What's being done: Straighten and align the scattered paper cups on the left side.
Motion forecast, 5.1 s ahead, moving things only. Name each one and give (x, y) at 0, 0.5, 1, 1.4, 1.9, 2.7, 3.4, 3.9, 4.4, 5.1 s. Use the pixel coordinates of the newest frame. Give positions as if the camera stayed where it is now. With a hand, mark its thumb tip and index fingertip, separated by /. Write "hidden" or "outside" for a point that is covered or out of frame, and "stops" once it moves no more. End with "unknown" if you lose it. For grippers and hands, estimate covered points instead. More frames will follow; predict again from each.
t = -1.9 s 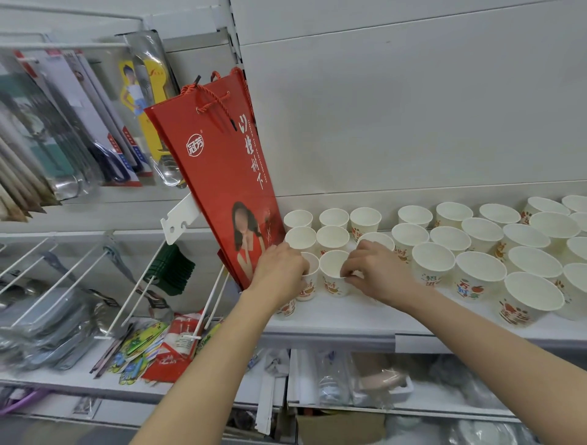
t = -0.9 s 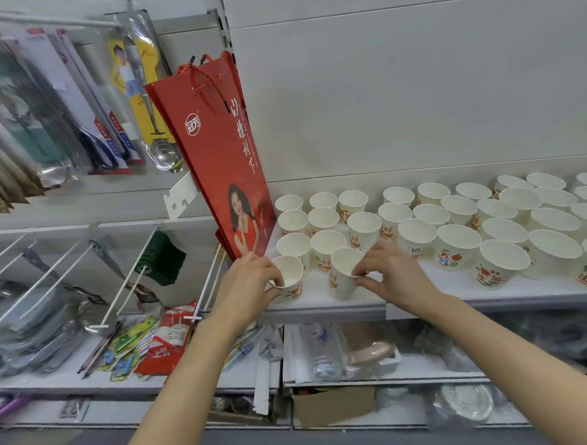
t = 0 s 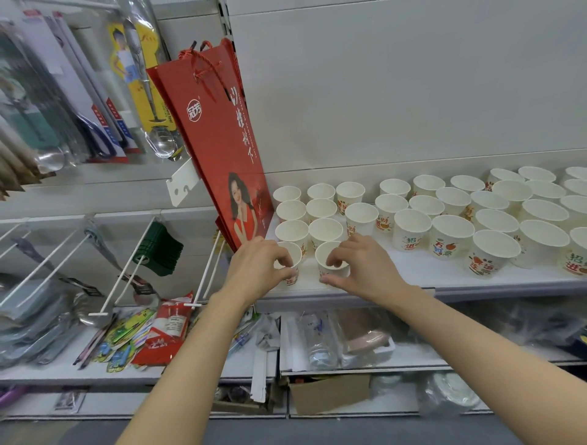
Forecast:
white printed paper cup: (394, 188) (394, 188) (394, 188) (394, 188) (394, 188) (387, 189) stops
white printed paper cup: (391, 209) (391, 209) (391, 209) (391, 209) (391, 209) (390, 219) (385, 224) (393, 215) (403, 224) (392, 214)
left hand: (300, 268)/(291, 265) (294, 270)/(290, 267) (288, 233)/(290, 225) (294, 238)/(293, 228) (335, 188)/(341, 192) (386, 218)/(384, 221) (351, 192)/(355, 195) (351, 229)/(357, 220) (349, 220)/(352, 220) (351, 219)/(352, 219)
right hand: (323, 278)/(334, 269) (329, 279)/(332, 266) (336, 247)/(338, 242) (342, 248)/(343, 253) (418, 193)/(409, 195) (381, 189)/(390, 192) (387, 195)/(384, 196) (400, 205)/(382, 196) (400, 212)/(387, 205) (394, 216)/(393, 217)

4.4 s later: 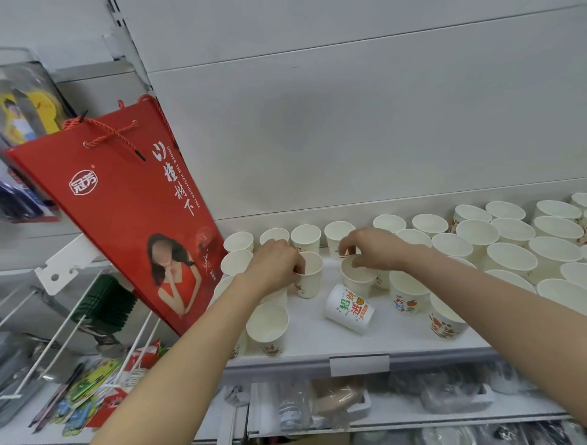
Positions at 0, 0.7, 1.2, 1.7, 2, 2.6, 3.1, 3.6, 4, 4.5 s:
white printed paper cup: (308, 273) (308, 271) (305, 258) stops
white printed paper cup: (358, 274) (342, 264) (340, 257) stops
white printed paper cup: (349, 308) (349, 308) (354, 306) (324, 299) (310, 307) (313, 297) (312, 291) (307, 284) stops
white printed paper cup: (379, 259) (379, 259) (379, 259) (380, 266) (378, 257) (349, 293) (348, 287) (345, 281) stops
white printed paper cup: (409, 292) (409, 292) (409, 292) (409, 292) (409, 292) (409, 292) (412, 288) (416, 284) (425, 281) (330, 325)
white printed paper cup: (447, 319) (447, 319) (447, 319) (447, 319) (447, 319) (447, 319) (447, 319) (452, 316) (459, 317) (408, 329)
left hand: (298, 273)/(301, 272) (300, 271)/(301, 271) (340, 271)/(322, 278) (317, 295)/(319, 290) (307, 305)/(308, 300) (307, 299)/(310, 294) (318, 297)/(315, 283) (406, 298)/(409, 286) (421, 283)/(419, 282) (329, 322)/(325, 327)
right hand: (355, 261)/(341, 252) (347, 266)/(346, 267) (384, 246)/(382, 246) (372, 263)/(383, 267) (384, 252)/(383, 255) (361, 301)/(359, 298) (364, 296)/(363, 286) (449, 329)/(457, 320) (462, 327)/(468, 325) (421, 325)/(420, 323)

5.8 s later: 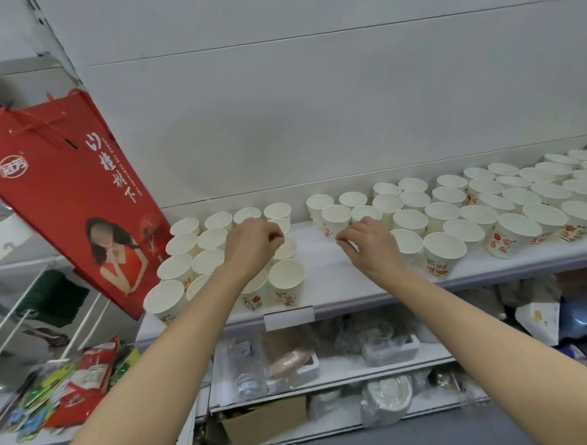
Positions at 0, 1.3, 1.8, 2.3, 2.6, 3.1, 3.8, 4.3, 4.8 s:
white printed paper cup: (336, 220) (338, 220) (317, 228) (314, 228) (310, 221) stops
white printed paper cup: (353, 200) (347, 199) (330, 210) (332, 204) stops
white printed paper cup: (367, 237) (367, 237) (367, 237) (367, 237) (368, 241) (321, 244) stops
white printed paper cup: (366, 214) (366, 214) (366, 214) (366, 214) (363, 215) (341, 223) stops
white printed paper cup: (406, 245) (406, 245) (406, 245) (406, 245) (406, 245) (406, 245) (399, 249) (366, 254) (358, 246)
left hand: (279, 234)/(281, 237) (329, 223)/(333, 218) (306, 227)/(311, 230) (312, 227)/(314, 220) (355, 246)/(356, 241) (318, 244)/(316, 245) (323, 248)/(320, 246) (322, 247)/(320, 239) (321, 247)/(319, 246)
right hand: (341, 241)/(343, 240) (348, 202)/(359, 208) (330, 207)/(333, 211) (388, 213)/(381, 213) (380, 219)/(368, 217) (348, 224)/(344, 226) (402, 255)/(403, 245) (378, 253)/(378, 253) (352, 252)/(359, 249)

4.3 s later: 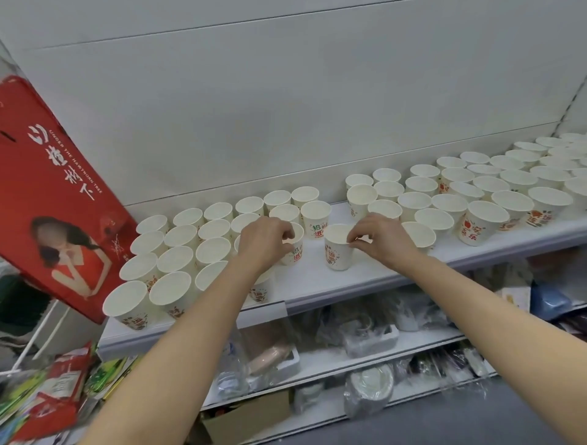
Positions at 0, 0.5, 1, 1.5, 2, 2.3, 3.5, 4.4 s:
white printed paper cup: (338, 246) (330, 238) (320, 239) (322, 233) stops
white printed paper cup: (420, 237) (420, 237) (420, 237) (419, 240) (392, 236) (332, 259) (292, 269) (293, 271)
white printed paper cup: (434, 221) (434, 221) (434, 221) (436, 216) (426, 227) (419, 229) (325, 263) (329, 268)
left hand: (293, 241)/(292, 232) (292, 240)/(291, 239) (292, 242)/(290, 238) (412, 245)/(408, 233) (390, 245)/(386, 245) (332, 264)/(330, 263) (292, 269)/(291, 262) (221, 282)/(215, 266)
right hand: (351, 244)/(350, 244) (325, 244)/(332, 241) (325, 248)/(326, 239) (430, 226)/(432, 224) (434, 235)/(436, 226) (428, 235)/(433, 231) (340, 265)/(336, 263) (322, 270)/(321, 256)

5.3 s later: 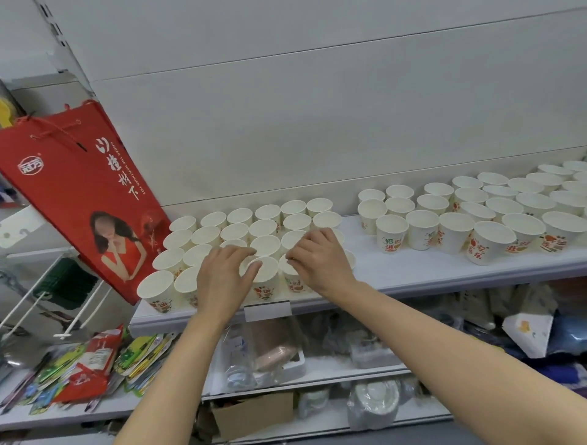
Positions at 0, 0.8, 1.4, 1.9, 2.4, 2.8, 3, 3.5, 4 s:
white printed paper cup: (293, 274) (282, 270) hidden hidden hidden hidden hidden hidden hidden
white printed paper cup: (371, 215) (369, 214) (362, 231) (362, 231) (363, 230) (354, 232) (352, 230) (357, 227) (351, 232)
white printed paper cup: (371, 195) (371, 195) (372, 200) (353, 204) (352, 199) stops
white printed paper cup: (400, 206) (400, 206) (400, 206) (400, 206) (400, 206) (384, 211) (381, 221) (381, 223) (377, 216)
white printed paper cup: (392, 232) (389, 230) (397, 244) stops
left hand: (259, 261)/(252, 252) (359, 218)/(362, 219) (357, 195)/(365, 192) (349, 205)/(344, 207) (356, 225)/(367, 219) (354, 225)/(357, 226) (350, 224)/(354, 225) (354, 222)/(356, 223) (347, 230)/(350, 231)
right hand: (290, 257)/(292, 257) (397, 242)/(401, 239) (408, 196)/(402, 194) (410, 191)/(396, 191) (417, 192)/(402, 193) (404, 199)/(396, 201) (402, 195)/(390, 193) (385, 215)/(365, 214) (382, 217)/(364, 212)

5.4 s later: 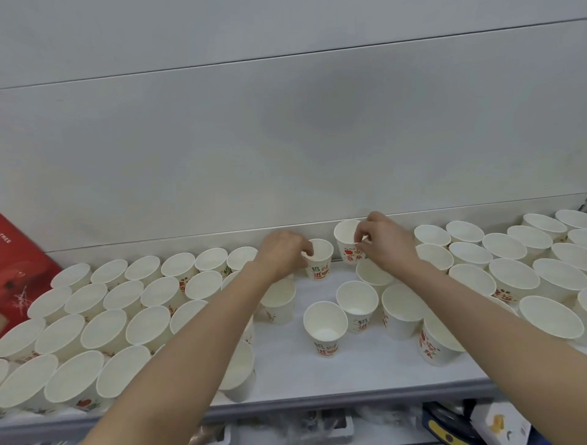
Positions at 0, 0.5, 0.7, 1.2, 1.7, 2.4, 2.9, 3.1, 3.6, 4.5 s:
white printed paper cup: (279, 299) (281, 299) (282, 293) (275, 286) hidden hidden hidden hidden hidden hidden
white printed paper cup: (349, 240) (342, 253) (342, 255) (342, 255) (342, 255) (340, 247) (341, 248) (336, 247) (343, 251) hidden
white printed paper cup: (326, 328) (326, 328) (326, 328) (326, 317) (317, 284) (316, 290) (316, 290) (316, 290) (316, 290) hidden
white printed paper cup: (357, 305) (357, 305) (357, 305) (357, 306) (345, 284) (352, 287) stops
white printed paper cup: (404, 309) (404, 309) (404, 309) (404, 309) (404, 309) (404, 309) (404, 309) (404, 309) (404, 309) (315, 311)
white printed paper cup: (440, 339) (440, 339) (440, 339) (440, 339) (440, 339) (440, 339) (440, 339) (440, 339) (440, 339) (449, 364)
left hand: (309, 256)/(312, 249) (280, 300)/(274, 290) (273, 302)/(272, 299) (329, 327)/(319, 322) (307, 284)/(305, 283) (321, 259)/(314, 259) (323, 257)/(316, 262) (321, 255)/(318, 253) (327, 259)/(327, 249) (317, 314)/(320, 315)
right hand: (361, 243)/(358, 241) (357, 253)/(353, 255) (354, 253)/(351, 255) (367, 314)/(362, 306) (358, 285)/(356, 288) (346, 246)/(352, 257) (347, 247)/(348, 250) (331, 250)/(341, 244) (342, 244)/(347, 249) (436, 363)/(443, 351)

